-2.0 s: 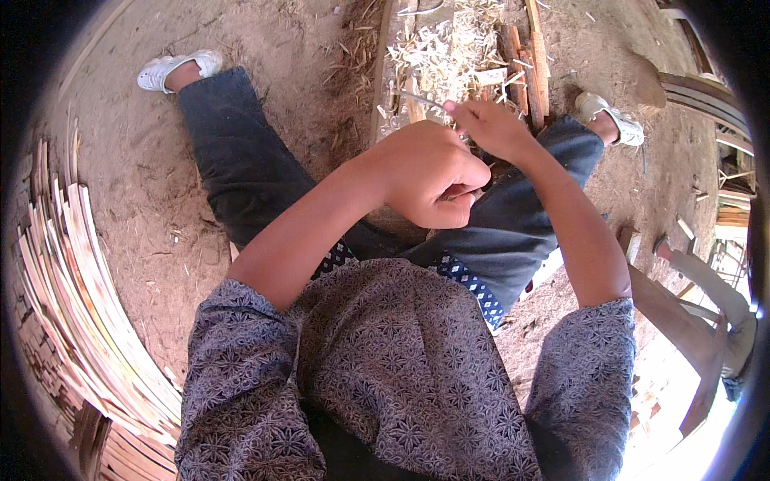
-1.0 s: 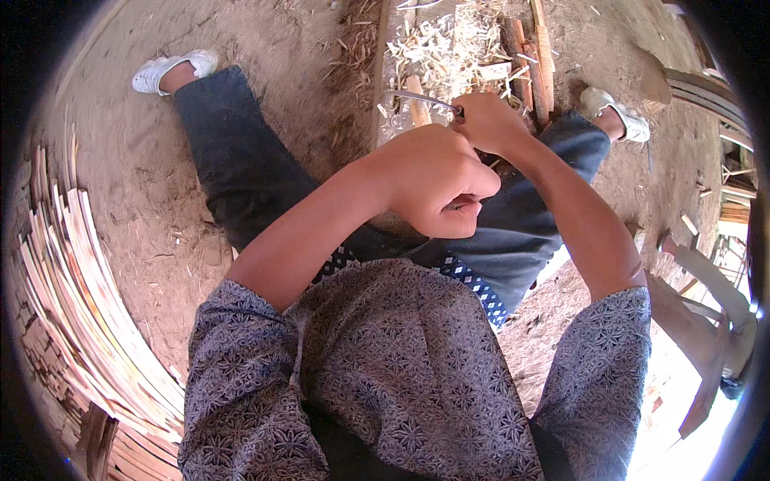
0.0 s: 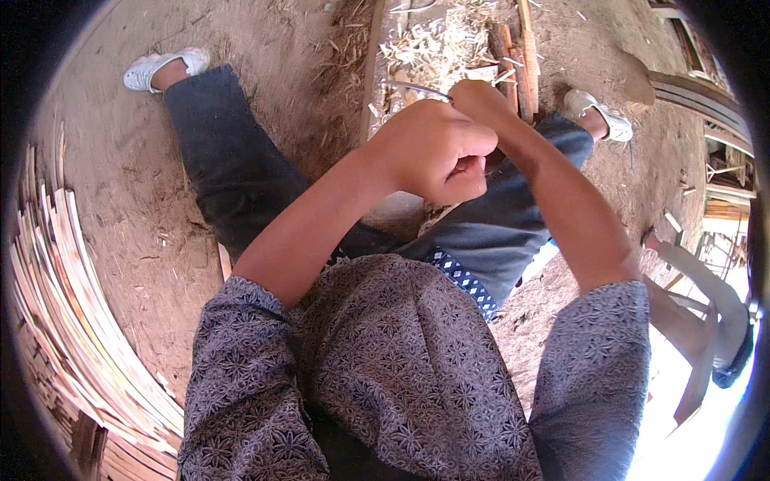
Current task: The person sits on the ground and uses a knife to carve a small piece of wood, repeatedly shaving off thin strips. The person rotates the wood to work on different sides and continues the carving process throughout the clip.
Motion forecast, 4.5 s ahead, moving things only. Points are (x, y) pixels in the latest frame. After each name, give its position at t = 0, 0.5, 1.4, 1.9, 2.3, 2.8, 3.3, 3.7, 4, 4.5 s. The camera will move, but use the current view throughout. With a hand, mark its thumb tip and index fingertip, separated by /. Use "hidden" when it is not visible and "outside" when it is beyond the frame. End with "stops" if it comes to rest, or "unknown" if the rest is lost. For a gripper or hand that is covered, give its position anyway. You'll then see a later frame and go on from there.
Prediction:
knife with wooden handle: (440, 95) (420, 88) (464, 48) (428, 48) (463, 75) (461, 88) (444, 93) (475, 60) (444, 70) (475, 18)
small pale wooden stick: (411, 96) (433, 21) (406, 50) (426, 39) (417, 39) (438, 36) (433, 32) (426, 26) (432, 29) (421, 27)
left hand: (470, 166)/(457, 162) (436, 19)/(381, 26) (394, 28)/(396, 23) (436, 2)/(443, 1) outside (443, 11)/(439, 1) (409, 17)/(415, 4) (398, 9)/outside (409, 12)/(409, 4) (386, 17)/(383, 5)
right hand: (458, 115)/(460, 109) (418, 110)/(425, 92) (470, 66)/(468, 55) (433, 71)/(442, 55) (474, 91)/(485, 74) (474, 111)/(468, 83) (467, 125)/(454, 95) (490, 98)/(483, 68) (464, 108)/(449, 78) (487, 63)/(486, 19)

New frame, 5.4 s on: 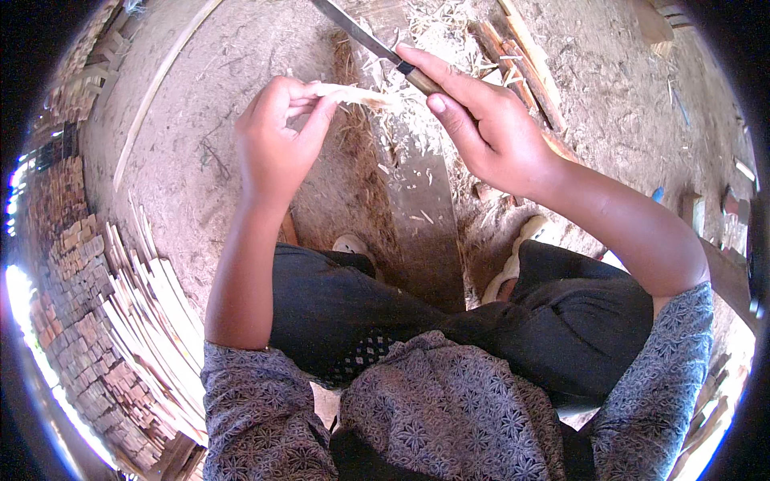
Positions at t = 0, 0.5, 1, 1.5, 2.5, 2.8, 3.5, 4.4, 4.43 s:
knife with wooden handle: (391, 58) (427, 108) (435, 107) (439, 98) (404, 82) (407, 70) (411, 103) (413, 111) (415, 112)
small pale wooden stick: (353, 95) (365, 93) (366, 98) (381, 104) (360, 102) (364, 98) (372, 99) (365, 100) (365, 99)
left hand: (328, 98)/(313, 93) (330, 88)/(321, 79) (325, 97)/(324, 79) (347, 102)/(346, 88) (341, 110)/(321, 109) (347, 101)/(327, 102) (351, 100)/(335, 98) (338, 91)/(324, 78) (337, 92)/(325, 77)
right hand: (432, 102)/(400, 48) (447, 121)/(428, 101) (452, 119)/(432, 100) (464, 123)/(440, 91) (447, 121)/(418, 86) (448, 109)/(416, 66) (447, 133)/(415, 101) (443, 138)/(416, 102) (443, 139)/(416, 103)

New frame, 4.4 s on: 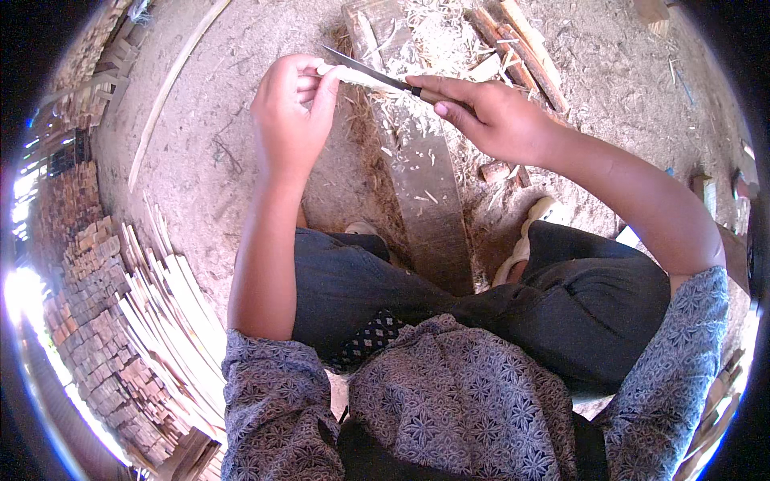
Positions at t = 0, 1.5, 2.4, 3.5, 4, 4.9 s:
knife with wooden handle: (405, 87) (403, 32) (401, 68) (403, 64) (398, 75) (440, 105)
small pale wooden stick: (359, 78) (365, 69) (373, 69) (373, 70) (371, 71) (391, 89)
left hand: (332, 74)/(319, 61) (335, 68)/(333, 64) (338, 67)/(336, 65) (351, 75)/(343, 73) (356, 77)/(346, 76) (374, 96)/(364, 97)
right hand: (434, 110)/(407, 79) (439, 65)/(414, 34) (437, 83)/(406, 56) (440, 96)/(406, 60) (449, 107)/(411, 70) (475, 129)/(440, 95)

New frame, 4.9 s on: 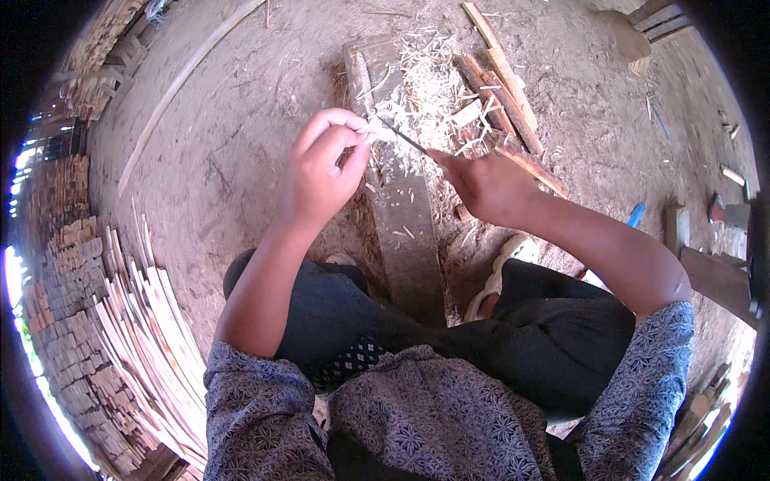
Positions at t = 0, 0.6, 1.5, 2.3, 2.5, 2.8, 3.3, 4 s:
knife with wooden handle: (423, 150) (395, 100) (421, 145) (396, 92) (404, 112) (419, 131) (432, 128) (408, 142)
left hand: (367, 138)/(358, 139) (363, 130)/(352, 131) (358, 125)/(342, 127) (352, 129)/(353, 123) (360, 132)/(356, 131) (366, 138)/(360, 137) (370, 134)/(369, 126) (358, 148)/(360, 138)
right hand: (452, 173)/(424, 141) (434, 167)/(410, 124) (449, 165)/(426, 139) (430, 143)/(401, 98) (437, 148)/(409, 111) (452, 164)/(430, 129) (459, 151)/(443, 122) (425, 160)/(409, 137)

